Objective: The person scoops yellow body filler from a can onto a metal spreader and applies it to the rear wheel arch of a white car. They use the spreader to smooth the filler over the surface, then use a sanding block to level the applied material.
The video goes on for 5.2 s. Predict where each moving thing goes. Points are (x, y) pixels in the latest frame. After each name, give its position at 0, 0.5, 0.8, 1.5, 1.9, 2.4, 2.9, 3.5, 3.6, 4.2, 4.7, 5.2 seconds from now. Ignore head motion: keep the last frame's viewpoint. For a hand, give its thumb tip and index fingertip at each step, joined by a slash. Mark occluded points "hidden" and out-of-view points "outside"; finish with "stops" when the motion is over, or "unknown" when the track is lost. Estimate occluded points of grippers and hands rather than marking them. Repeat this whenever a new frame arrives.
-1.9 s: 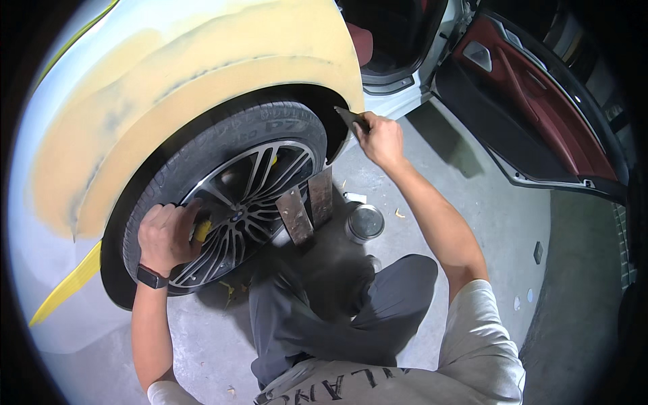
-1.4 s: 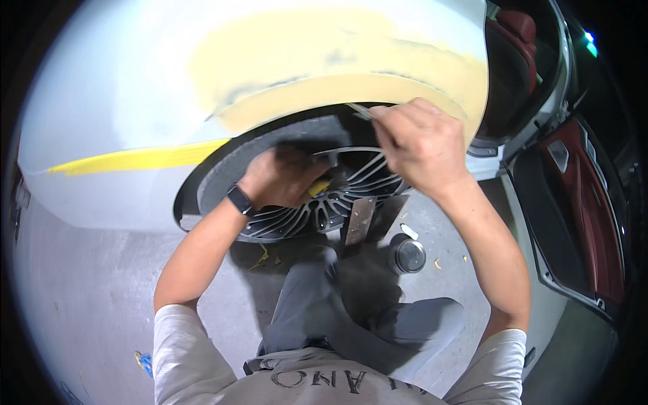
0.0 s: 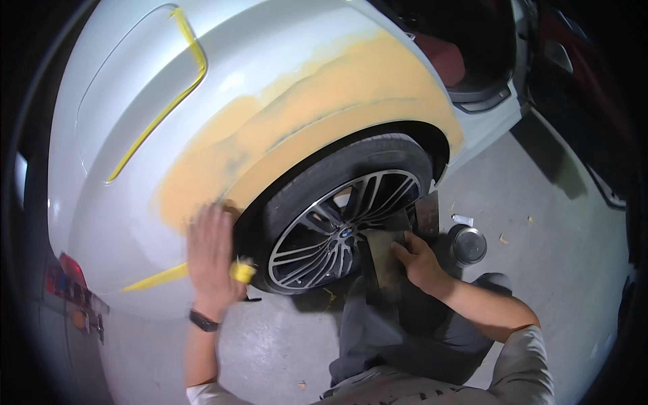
pale plastic spreader: (385, 253) (350, 282) (356, 282) (343, 302) (350, 309) (345, 310) (353, 320) (446, 233) (440, 232) (407, 33) (407, 38) (402, 40)
shiny steel spreader blade: (377, 278) (356, 308) (362, 308) (349, 321) (355, 321) (345, 320) (359, 330) (407, 252) (411, 245) (370, 190) (366, 194) (365, 195)
left hand: (254, 254)/(231, 214) (361, 113)/(370, 49) (246, 177)/(222, 115) (396, 109)/(390, 51) (396, 93)/(390, 35) (414, 124)/(428, 76) (409, 185)/(432, 163) (397, 245)/(408, 238) (393, 234)/(403, 224) (353, 197)/(341, 190) stops
right hand: (389, 247)/(387, 243) (356, 278)/(358, 268) (362, 276)/(365, 270) (350, 305)/(355, 297) (360, 314)/(364, 304) (353, 317)/(358, 308) (361, 318)/(366, 310) (464, 250)/(456, 238) (464, 244)/(451, 232) (420, 40)/(410, 15) (417, 45)/(410, 24) (414, 44)/(410, 23)

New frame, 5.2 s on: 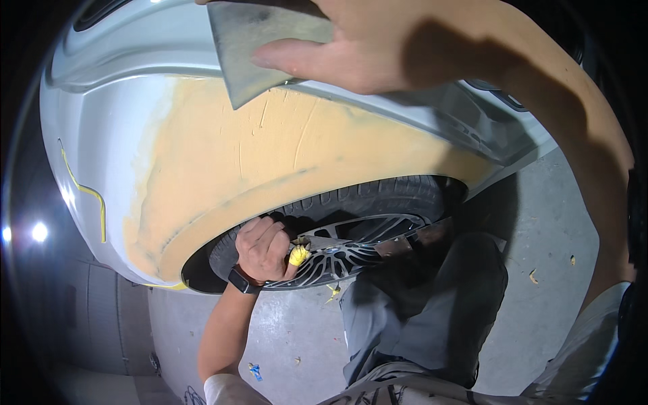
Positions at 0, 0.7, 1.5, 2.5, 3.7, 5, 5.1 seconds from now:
pale plastic spreader: (260, 49) (302, 48) (416, 278) (402, 280) (421, 274) (475, 183) (472, 181)
shiny steel spreader blade: (319, 243) (319, 241) (367, 266) (396, 299) (415, 292) (303, 247) (302, 247)
left hand: (296, 249)/(280, 239) (298, 247)/(281, 238) (354, 275)/(355, 275) (463, 198)/(475, 158) (431, 188)/(471, 166) (298, 251)/(282, 213) (297, 252)/(281, 215)
right hand: (296, 41)/outside (320, 58)/(290, 2) (421, 273)/(421, 251) (406, 284)/(414, 263) (425, 279)/(431, 260) (471, 175)/(488, 175) (469, 175)/(486, 173)

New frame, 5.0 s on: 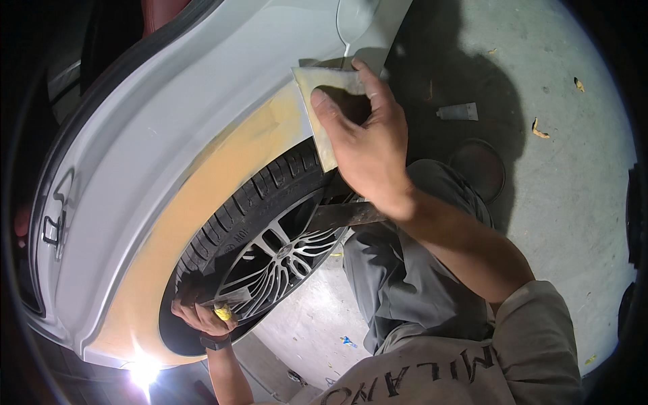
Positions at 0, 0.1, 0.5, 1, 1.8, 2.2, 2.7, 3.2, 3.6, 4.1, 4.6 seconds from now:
pale plastic spreader: (326, 106) (318, 109) (288, 126) (321, 103) (305, 111) (286, 152) (356, 106) (307, 115) (281, 141) (372, 135) (453, 186)
shiny steel spreader blade: (233, 298) (233, 298) (234, 300) (234, 305) hidden hidden hidden hidden hidden hidden (258, 278)
left hand: (228, 308)/(201, 288) (228, 309)/(202, 289) (230, 311)/(204, 291) (231, 313)/(203, 295) (234, 316)/(207, 300) (234, 317)/(206, 296) (234, 316)/(205, 298) (240, 314)/(213, 296) (238, 311)/(214, 297) (240, 305)/(222, 295) (245, 288)/(225, 282)
right hand: (303, 108)/(346, 71) (301, 113)/(339, 71) (283, 131)/(313, 78) (303, 114)/(339, 63) (297, 128)/(322, 67) (291, 154)/(278, 72) (349, 103)/(373, 59) (285, 137)/(333, 65) (276, 162)/(304, 70) (379, 133)/(395, 64) (451, 198)/(461, 188)

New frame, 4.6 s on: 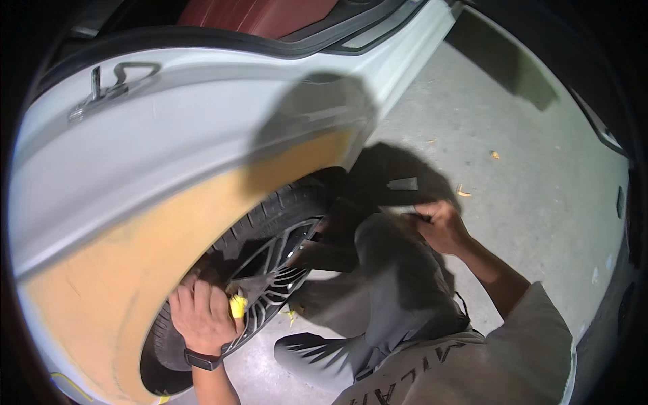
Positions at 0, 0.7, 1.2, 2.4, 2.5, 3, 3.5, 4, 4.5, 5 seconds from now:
pale plastic spreader: (410, 223) (440, 242) (442, 274) (434, 272) (446, 252) (447, 266) (457, 269) (466, 245) (421, 226) (421, 225)
shiny steel spreader blade: (251, 291) (404, 264) (421, 253) (408, 268) (405, 270) (395, 193) (430, 201) (404, 193) (383, 230) (385, 227)
round metal can lid: (418, 219) (418, 219) (418, 219) (418, 219) (418, 219) (418, 219) (424, 224) (416, 222) (395, 254) (394, 253)
left hand: (232, 302)/(211, 292) (382, 260)/(387, 241) (407, 251)/(414, 236) (395, 263)/(400, 247) (398, 267)/(400, 249) (389, 220)/(390, 198) (421, 239)/(428, 211) (418, 246)/(412, 201) (402, 267)/(393, 231) (404, 263)/(394, 230)
right hand: (410, 230)/(415, 225) (455, 220)/(437, 212) (437, 279)/(457, 274) (450, 275)/(446, 267) (458, 257)/(453, 258) (454, 254)/(454, 268) (468, 251)/(454, 256) (467, 245)/(467, 239) (429, 237)/(421, 227) (426, 225)/(427, 229)

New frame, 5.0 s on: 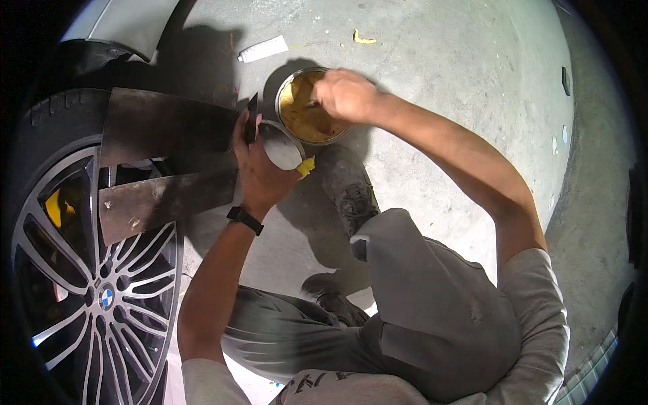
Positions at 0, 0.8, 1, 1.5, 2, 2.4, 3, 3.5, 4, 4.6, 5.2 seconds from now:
pale plastic spreader: (312, 98) (324, 102) (333, 93) (378, 73) (458, 91) (465, 88) (449, 72) (340, 155) (378, 180) (438, 127) (321, 117)
shiny steel spreader blade: (251, 116) (254, 121) (253, 120) (275, 83) (326, 67) (320, 73) (320, 86) (309, 150) (313, 179) (263, 128) (223, 126)
round metal can lid: (276, 150) (276, 151) (275, 151) (289, 120) (327, 103) (326, 101) (318, 100) stops
left hand: (303, 163)/(264, 115) (300, 167)/(263, 115) (298, 166)/(262, 114) (312, 139)/(290, 85) (341, 127)/(326, 76) (340, 125)/(326, 80) (294, 98)/(293, 65) (267, 181)/(281, 126) (273, 201)/(290, 163) (237, 181)/(235, 147) (208, 178)/(193, 148)
right hand: (321, 96)/(325, 102) (328, 95)/(338, 92) (330, 84)/(343, 78) (381, 70)/(379, 59) (448, 93)/(450, 79) (450, 96)/(455, 84) (429, 114)/(422, 89) (341, 170)/(333, 164) (388, 201)/(367, 192) (405, 154)/(395, 121) (331, 119)/(328, 106)

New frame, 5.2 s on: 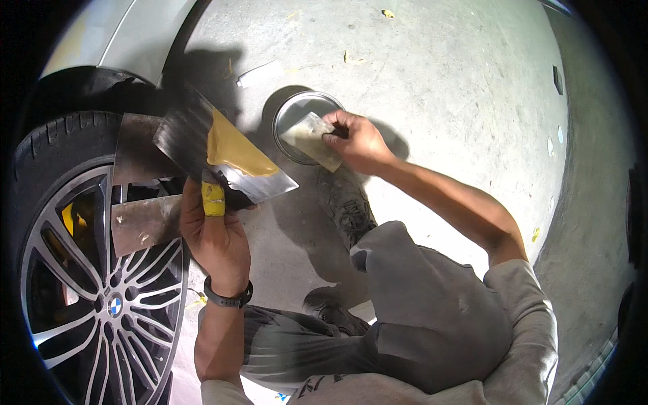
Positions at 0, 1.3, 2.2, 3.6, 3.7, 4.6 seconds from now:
pale plastic spreader: (314, 140) (299, 136) (299, 136) (299, 136) (299, 136) (305, 202)
shiny steel spreader blade: (225, 150) (293, 179) (311, 190) (281, 176) (258, 172) (256, 189)
small white hardener tube: (259, 74) (348, 126) (361, 183) (370, 141) (374, 127) (359, 137)
left hand: (213, 197)/(199, 169) (268, 215)/(267, 186) (290, 211)/(293, 187) (247, 206)/(250, 179) (225, 207)/(230, 178) (231, 213)/(242, 184)
right hand: (325, 140)/(322, 128) (335, 120)/(352, 128) (350, 190)/(368, 187) (367, 155)/(380, 145) (370, 127)/(378, 118) (322, 179)/(309, 165)

